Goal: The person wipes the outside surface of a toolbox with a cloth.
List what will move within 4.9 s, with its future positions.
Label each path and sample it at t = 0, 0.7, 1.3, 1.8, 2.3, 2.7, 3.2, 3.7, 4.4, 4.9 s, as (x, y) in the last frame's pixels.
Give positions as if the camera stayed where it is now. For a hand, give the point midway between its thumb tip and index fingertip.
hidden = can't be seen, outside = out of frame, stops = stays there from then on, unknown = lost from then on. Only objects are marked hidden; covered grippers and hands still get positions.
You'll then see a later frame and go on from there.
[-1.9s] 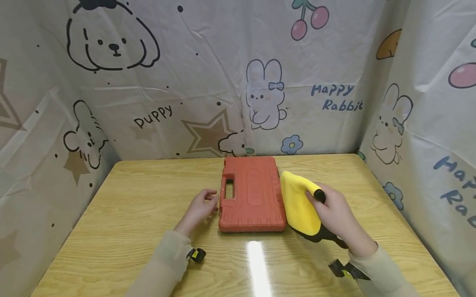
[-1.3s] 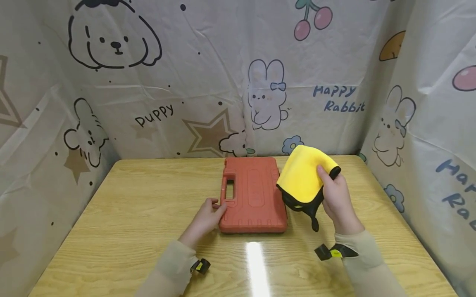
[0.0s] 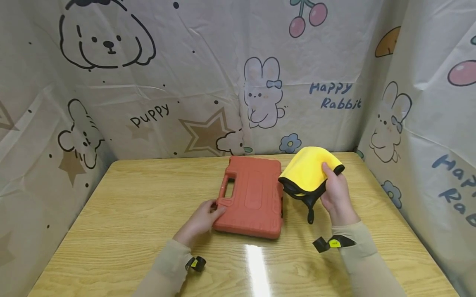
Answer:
left hand: (218, 202) (211, 193) (209, 185) (202, 187) (199, 197) (205, 201) (208, 195) (202, 190) (204, 181) (205, 177)

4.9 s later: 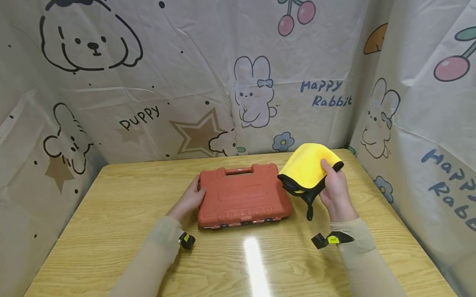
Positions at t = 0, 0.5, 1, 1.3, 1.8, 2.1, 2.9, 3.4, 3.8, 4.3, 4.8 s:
left hand: (198, 178) (198, 177) (198, 177) (200, 175) (223, 168) (230, 165) (233, 170) (232, 170) (233, 170) (234, 164) (234, 158)
right hand: (316, 155) (316, 155) (320, 157) (323, 158) stops

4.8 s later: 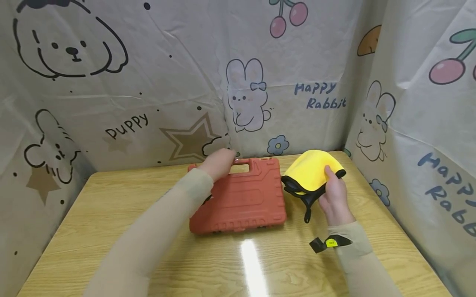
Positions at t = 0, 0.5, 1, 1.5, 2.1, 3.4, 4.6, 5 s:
red and black plastic toolbox: (237, 196) (234, 184) (232, 180) (232, 181) (233, 183) (232, 184) (237, 202) (237, 204)
left hand: (227, 163) (224, 153) (225, 153) (232, 159) (237, 165) (236, 177) (239, 225) (241, 230)

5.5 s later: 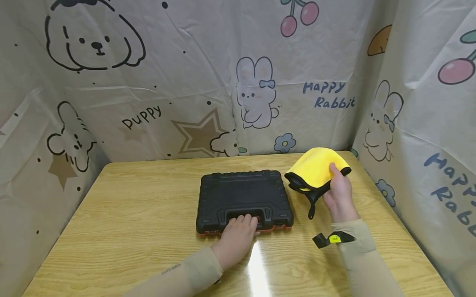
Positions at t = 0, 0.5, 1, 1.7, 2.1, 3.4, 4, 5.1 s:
yellow cloth with black trim: (316, 172) (316, 172) (314, 173) (308, 171) (290, 166) (216, 174) (218, 181) (222, 208)
left hand: (248, 226) (249, 227) (247, 221) (194, 184) (196, 187) stops
right hand: (326, 159) (325, 159) (324, 160) (315, 157) (288, 153) (205, 174) (203, 190) (209, 220)

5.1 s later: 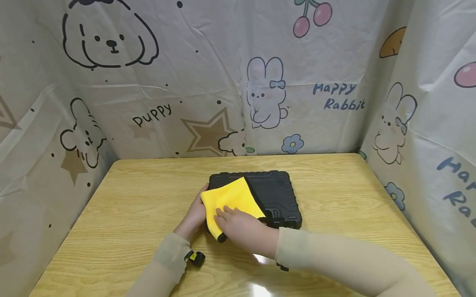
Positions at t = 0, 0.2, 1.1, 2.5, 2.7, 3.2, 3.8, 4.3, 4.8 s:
yellow cloth with black trim: (231, 207) (231, 215) (232, 214) (246, 174) (247, 175) (248, 192) (250, 205) (249, 206) (249, 202)
right hand: (218, 219) (220, 229) (223, 225) (233, 180) (233, 182) (236, 200) (239, 216) (239, 216) (241, 212)

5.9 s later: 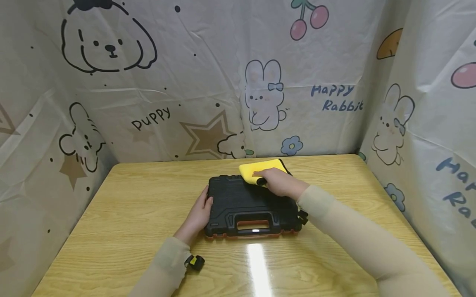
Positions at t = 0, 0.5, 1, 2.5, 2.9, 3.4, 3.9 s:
yellow cloth with black trim: (264, 172) (266, 174) (268, 183) (272, 215) (269, 204) (272, 189) (276, 177)
right hand: (253, 178) (255, 179) (257, 193) (266, 225) (263, 215) (262, 200) (265, 185)

